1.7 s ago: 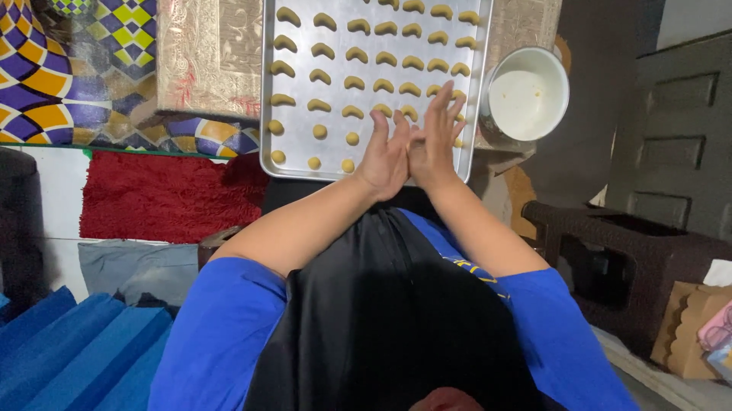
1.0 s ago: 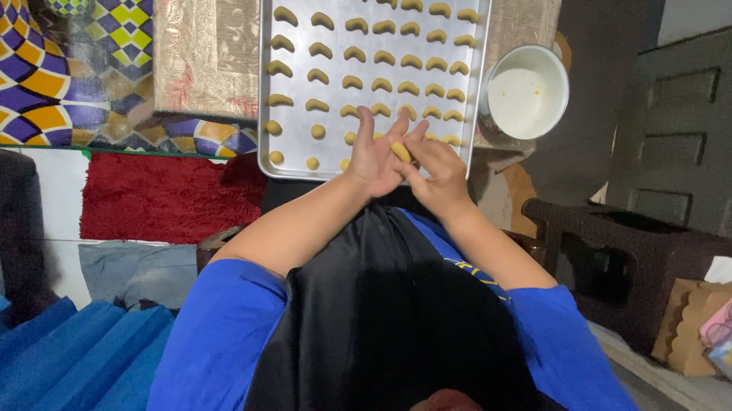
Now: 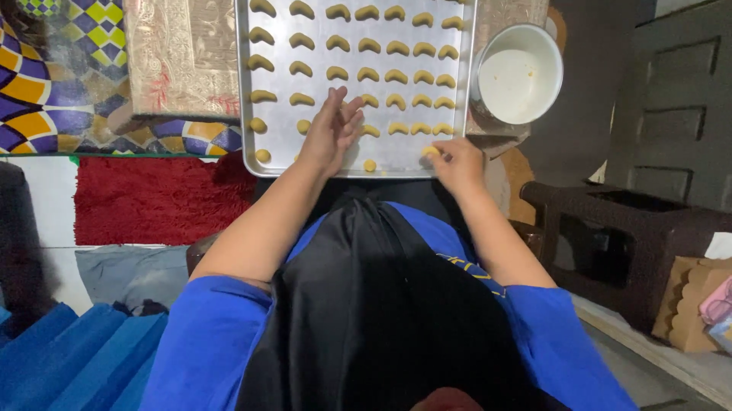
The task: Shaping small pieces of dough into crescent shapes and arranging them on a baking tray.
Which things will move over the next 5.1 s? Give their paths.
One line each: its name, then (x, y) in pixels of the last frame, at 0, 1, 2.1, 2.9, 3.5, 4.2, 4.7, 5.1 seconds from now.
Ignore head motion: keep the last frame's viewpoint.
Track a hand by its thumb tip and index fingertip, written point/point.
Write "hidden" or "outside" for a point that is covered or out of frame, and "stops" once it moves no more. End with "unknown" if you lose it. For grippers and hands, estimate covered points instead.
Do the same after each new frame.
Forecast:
small yellow dough piece: (430, 151) (400, 159) hidden hidden hidden (398, 159) stops
left hand: (332, 89)/(344, 88) (330, 94)/(339, 96) (349, 99)/(354, 106) (345, 96)/(401, 101) (358, 100)/(412, 108) (293, 108)/(356, 113) (298, 103)/(369, 107) (309, 108)/(374, 126)
right hand: (431, 154)/(434, 143) (400, 165)/(405, 151) (362, 157)/(361, 150) (344, 183)/(380, 97) (361, 150)/(388, 88) (302, 194)/(322, 114) (332, 139)/(354, 93) (315, 162)/(353, 98)

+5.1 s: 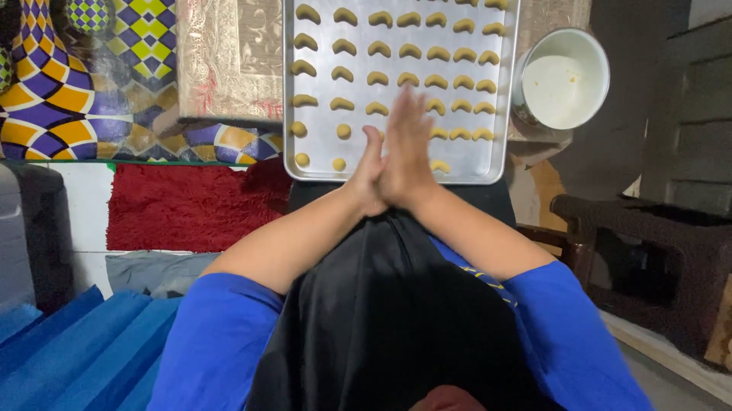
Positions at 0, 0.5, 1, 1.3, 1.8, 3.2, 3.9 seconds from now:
left hand: (359, 112)/(418, 133) (336, 108)/(394, 111) (350, 106)/(412, 130) (340, 105)/(406, 104) (353, 111)/(418, 128) (352, 106)/(419, 125) (337, 109)/(419, 121)
right hand: (360, 167)/(400, 103) (356, 206)/(376, 125) (367, 162)/(399, 95) (369, 150)/(397, 97) (364, 166)/(384, 105) (385, 150)/(405, 92) (380, 151)/(404, 91)

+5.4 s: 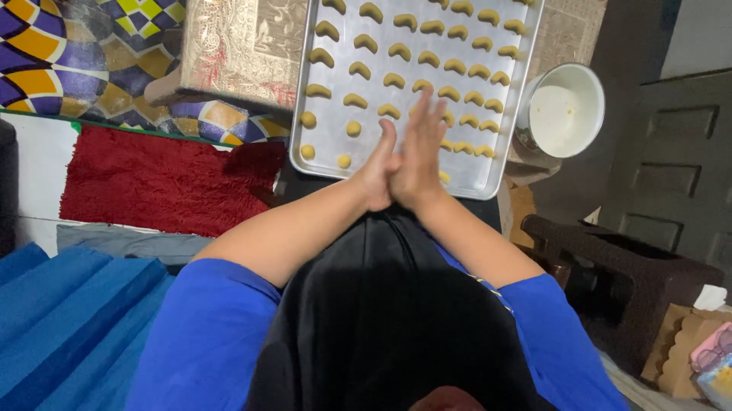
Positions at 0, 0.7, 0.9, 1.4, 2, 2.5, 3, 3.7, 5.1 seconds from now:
small yellow dough piece: hidden hidden hidden hidden (395, 166) hidden hidden hidden (441, 167)
left hand: (380, 111)/(424, 132) (377, 107)/(429, 135) (364, 104)/(412, 116) (365, 104)/(427, 125) (363, 100)/(433, 124) (384, 109)/(421, 114) (410, 118)/(451, 116) (427, 117)/(459, 106) (431, 103)/(474, 97)
right hand: (383, 173)/(419, 104) (401, 144)/(420, 102) (377, 194)/(398, 125) (396, 156)/(428, 102) (374, 171)/(405, 104) (395, 152)/(435, 99) (408, 212)/(441, 133) (430, 177)/(467, 119) (441, 167)/(475, 103)

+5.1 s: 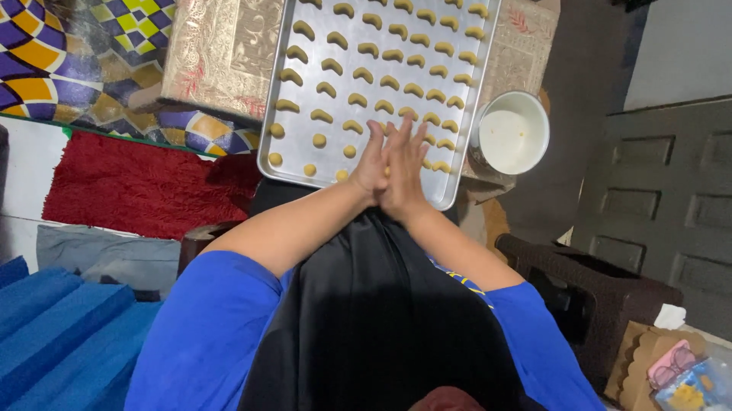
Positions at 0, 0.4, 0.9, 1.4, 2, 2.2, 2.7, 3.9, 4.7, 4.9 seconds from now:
small yellow dough piece: (388, 170) (389, 165) (392, 166) (390, 169) (372, 179) (371, 180) hidden hidden hidden hidden
left hand: (373, 110)/(419, 109) (367, 114)/(411, 125) (360, 118)/(399, 131) (387, 130)/(378, 119) (312, 117)/(315, 113) (314, 116)/(318, 114) (312, 114)/(314, 112) (306, 112)/(361, 119) (319, 110)/(374, 132) (300, 107)/(351, 118)
right hand: (385, 169)/(420, 115) (380, 170)/(414, 111) (387, 175)/(394, 160) (386, 172)/(389, 164) (370, 186)/(376, 178) (369, 186)/(377, 176) (343, 163)/(356, 158) (317, 189)/(335, 123) (331, 159)/(358, 100) (315, 174)/(344, 121)

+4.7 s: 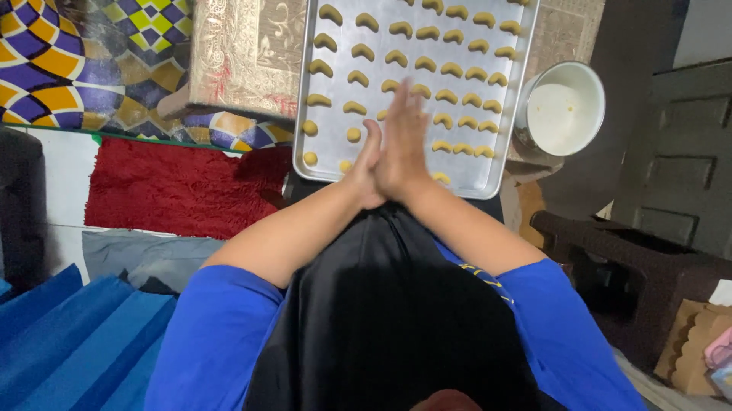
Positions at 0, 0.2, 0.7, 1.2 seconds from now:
left hand: (358, 109)/(415, 127) (337, 108)/(387, 112) (359, 105)/(427, 120) (342, 108)/(396, 115)
right hand: (368, 158)/(398, 94) (355, 176)/(382, 117) (361, 168)/(397, 98) (360, 180)/(389, 118)

